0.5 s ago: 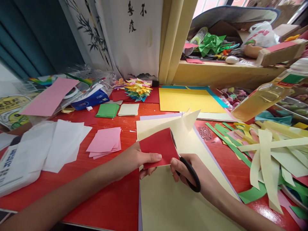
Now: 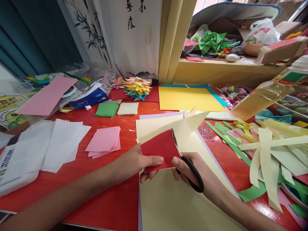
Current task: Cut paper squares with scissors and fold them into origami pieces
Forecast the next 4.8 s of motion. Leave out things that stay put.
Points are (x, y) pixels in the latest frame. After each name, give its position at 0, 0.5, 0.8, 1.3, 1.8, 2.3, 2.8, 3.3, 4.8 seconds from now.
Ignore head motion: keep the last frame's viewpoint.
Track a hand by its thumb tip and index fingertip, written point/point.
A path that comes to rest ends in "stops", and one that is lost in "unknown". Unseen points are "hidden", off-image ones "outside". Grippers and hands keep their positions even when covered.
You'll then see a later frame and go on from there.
black-handled scissors: (185, 162) (185, 160) (186, 162) (186, 160) (185, 156) (194, 149) (209, 153) (231, 155) (194, 134)
red paper square: (160, 150) (161, 152) (162, 155) (163, 155) (165, 161) (162, 164) (162, 142) (156, 143) (162, 141)
small stack of pale yellow paper squares: (157, 131) (158, 134) (160, 137) (160, 138) (162, 142) (172, 143) (175, 147) (185, 147) (172, 133)
wide pale yellow paper offcuts: (188, 127) (190, 128) (191, 129) (191, 129) (200, 132) (176, 120) stops
left hand: (167, 157)/(153, 175) (168, 159)/(156, 178) (170, 161)/(159, 177) (171, 163)/(158, 181) (171, 167)/(159, 182) (159, 166)/(155, 168) (156, 141)/(158, 140) (148, 131)/(150, 124) (157, 136)/(155, 138)
right hand: (166, 159)/(179, 179) (166, 159)/(179, 177) (166, 160)/(183, 176) (166, 160)/(183, 174) (169, 158)/(187, 171) (174, 152)/(185, 160) (182, 152)/(195, 167) (192, 152)/(211, 176) (182, 144)/(174, 137)

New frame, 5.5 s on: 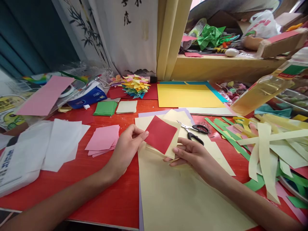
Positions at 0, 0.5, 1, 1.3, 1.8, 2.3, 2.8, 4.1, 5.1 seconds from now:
red paper square: (160, 135) (164, 139) (167, 141) (168, 142) (157, 139) (156, 141) (157, 141) (155, 133) (155, 137)
small stack of pale yellow paper squares: (167, 142) (163, 138) (167, 133) (168, 133) (158, 129) (157, 129) (157, 132) (173, 128) (171, 136)
left hand: (149, 131)/(143, 138) (152, 136)/(147, 142) (157, 143)/(151, 146) (160, 144)/(157, 146) (152, 141)/(150, 142) (150, 144)/(148, 143) (149, 144)/(152, 149) (147, 131)/(147, 123) (149, 136)/(148, 138)
right hand: (173, 148)/(167, 146) (172, 149)/(167, 147) (175, 145)/(168, 135) (175, 145)/(169, 137) (165, 141)/(161, 138) (164, 141)/(162, 141) (164, 142)/(164, 144) (165, 138)/(162, 141) (163, 138)/(160, 132)

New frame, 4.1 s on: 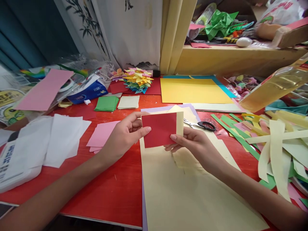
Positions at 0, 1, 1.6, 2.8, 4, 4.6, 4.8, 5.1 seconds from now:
black-handled scissors: (200, 126) (200, 126) (200, 126) (197, 127) (184, 151) (182, 152) stops
red paper square: (159, 130) (159, 134) (158, 133) (153, 132) (145, 122) stops
small stack of pale yellow paper squares: (179, 125) (176, 133) (176, 130) (170, 128) (164, 112) stops
left hand: (150, 128)/(150, 119) (152, 133)/(151, 134) (153, 133)/(153, 134) (156, 136)/(156, 140) (152, 127)/(152, 132) (154, 129)/(153, 135) (152, 129)/(153, 137) (152, 129)/(154, 138)
right hand: (171, 135)/(166, 138) (168, 135)/(164, 128) (171, 133)/(162, 127) (201, 135)/(199, 125) (183, 159)/(166, 146) (181, 158)/(167, 150) (179, 159)/(169, 153) (175, 158)/(170, 156)

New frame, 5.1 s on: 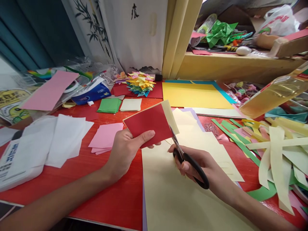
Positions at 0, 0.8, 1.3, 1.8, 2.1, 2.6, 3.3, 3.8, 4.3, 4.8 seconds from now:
red paper square: (149, 125) (150, 128) (151, 128) (153, 130) (154, 131) (155, 132) (157, 135) (158, 136) (158, 137) (160, 138)
small stack of pale yellow paper squares: (168, 116) (169, 117) (170, 118) (171, 121) (172, 121) (172, 123) hidden hidden hidden hidden
left hand: (155, 131)/(156, 140) (155, 133)/(157, 140) (156, 134)/(157, 139) (158, 134)/(162, 142) (159, 135)/(162, 144) (161, 136)/(165, 147) (162, 139)/(165, 152) (164, 139)/(166, 154) (165, 141)/(167, 155) (165, 144)/(168, 155)
right hand: (177, 161)/(172, 159) (174, 161)/(172, 160) (173, 160)/(173, 160) (174, 158)/(171, 157) (172, 159)/(169, 155) (171, 160)/(177, 164) (172, 159)/(184, 168) (172, 160)/(185, 168) (171, 159)/(184, 168) (172, 157)/(183, 167)

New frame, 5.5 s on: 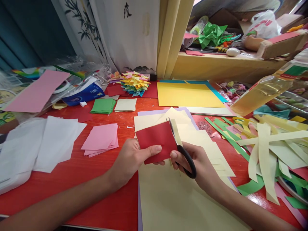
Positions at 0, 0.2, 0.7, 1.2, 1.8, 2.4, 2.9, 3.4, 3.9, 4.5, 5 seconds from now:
black-handled scissors: (181, 150) (180, 150) (180, 150) (189, 145) (183, 160) stops
red paper square: (156, 142) (156, 142) (157, 143) (132, 120) (134, 121) (136, 123) stops
small stack of pale yellow paper squares: hidden hidden hidden (131, 119) (134, 120) (136, 122) stops
bunch of narrow pale yellow paper strips: (176, 132) (176, 132) (177, 134) (170, 122) (170, 122) (170, 130) (169, 124) (170, 133) (168, 128) (169, 134) (164, 116)
left hand: (162, 148)/(164, 158) (163, 148)/(165, 158) (163, 148)/(164, 160) (140, 124)/(141, 130) (140, 124)/(141, 132) (142, 125)/(142, 133) stops
right hand: (168, 154)/(177, 165) (168, 154)/(178, 163) (167, 152)/(179, 164) (181, 152)/(182, 151) (186, 137)/(178, 129) (163, 121)/(165, 119) (165, 113)/(167, 118) (162, 127)/(166, 125) (161, 118)/(163, 117) (158, 126)/(161, 124) (162, 111)/(165, 113)

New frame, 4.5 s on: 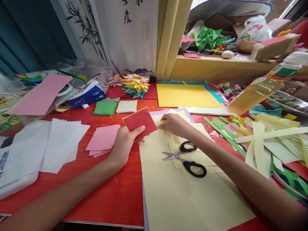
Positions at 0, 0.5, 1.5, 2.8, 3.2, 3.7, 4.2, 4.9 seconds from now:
bunch of narrow pale yellow paper strips: (170, 133) (165, 116) hidden hidden hidden hidden hidden hidden
narrow pale yellow paper strip: hidden hidden (174, 131) (174, 131) (174, 131) (180, 126) (175, 130) (175, 128)
left hand: (145, 127)/(145, 133) (145, 126)/(145, 134) (147, 127)/(145, 136) (148, 128)/(145, 136) (149, 128)/(145, 137) (149, 128)/(145, 138) (148, 129)/(142, 139) (149, 128)/(144, 140)
right hand: (160, 126)/(162, 124) (163, 112)/(166, 113) (179, 132)/(175, 129) (177, 132)/(177, 130) (177, 132)/(178, 131) (181, 127)/(182, 126) (174, 132)/(176, 127) (179, 131)/(175, 124)

